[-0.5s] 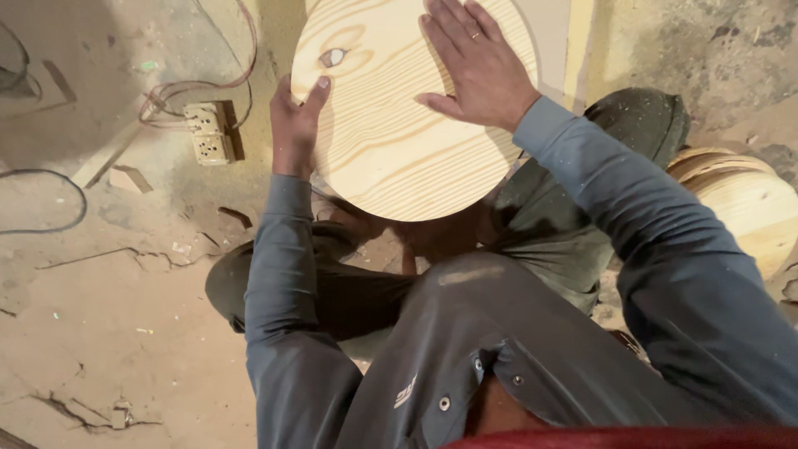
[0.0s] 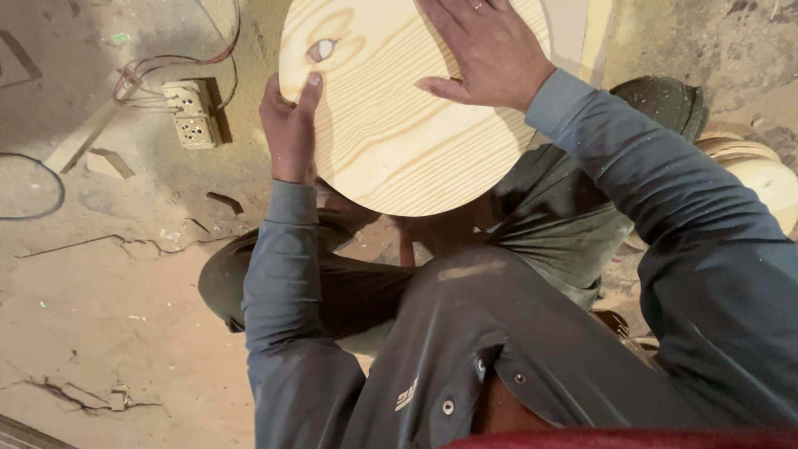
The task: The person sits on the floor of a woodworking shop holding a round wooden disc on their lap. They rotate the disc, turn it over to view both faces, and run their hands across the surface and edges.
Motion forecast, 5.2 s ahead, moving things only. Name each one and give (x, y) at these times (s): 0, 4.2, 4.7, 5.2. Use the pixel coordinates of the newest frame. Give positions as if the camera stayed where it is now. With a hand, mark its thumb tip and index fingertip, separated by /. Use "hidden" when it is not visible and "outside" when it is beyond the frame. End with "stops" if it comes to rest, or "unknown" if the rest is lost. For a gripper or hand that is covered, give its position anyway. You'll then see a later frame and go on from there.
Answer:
round pine wood disc with a knot: (415, 82) (396, 52) (391, 52) (400, 74)
left hand: (314, 76)/(308, 67) (304, 106)/(292, 98) (302, 110)/(293, 104) (294, 45)/(275, 6)

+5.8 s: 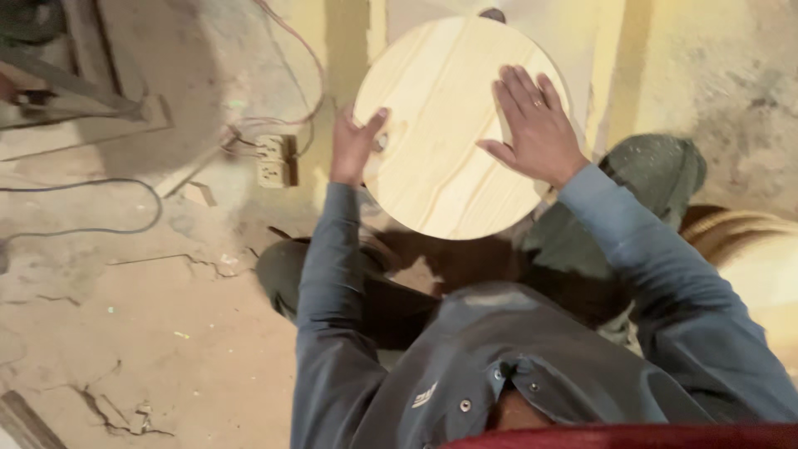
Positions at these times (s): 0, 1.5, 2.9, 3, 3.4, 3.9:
left hand: (385, 111)/(381, 104) (377, 132)/(353, 110) (413, 82)/(375, 42) (412, 84)/(374, 42) (401, 92)/(364, 54) (400, 85)/(366, 61)
right hand: (482, 141)/(504, 80) (479, 116)/(482, 66) (500, 151)/(518, 114) (499, 151)/(517, 113) (498, 148)/(512, 110) (495, 141)/(508, 102)

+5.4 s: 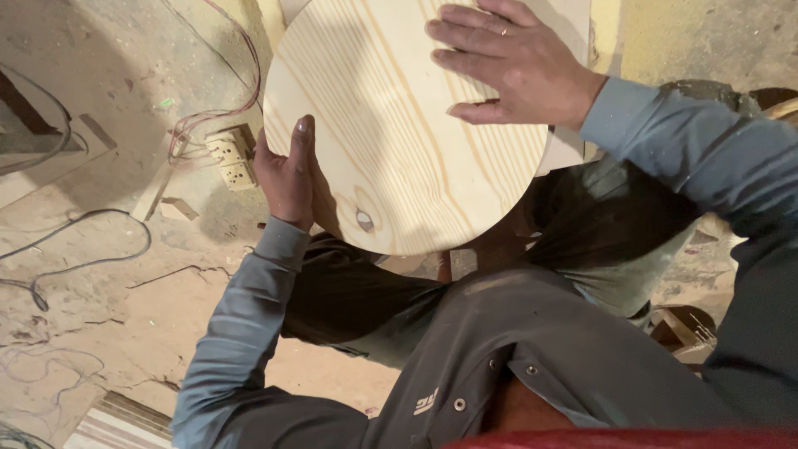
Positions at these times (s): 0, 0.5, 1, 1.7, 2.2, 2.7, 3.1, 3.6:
round pine wood disc with a knot: (405, 115) (411, 140) (418, 146) (414, 133) (411, 133) (406, 130) (406, 125) (409, 143)
left hand: (304, 122)/(293, 111) (294, 117)/(260, 80) (325, 85)/(289, 79) (321, 86)/(278, 84) (316, 97)/(286, 93) (308, 113)/(291, 97) (300, 126)/(294, 111) (302, 153)/(283, 128)
right hand: (459, 113)/(440, 53) (473, 150)/(475, 92) (472, 176)/(484, 132) (467, 156)/(479, 109) (470, 153)/(475, 101) (469, 145)/(471, 96) (462, 130)/(459, 80) (462, 137)/(451, 84)

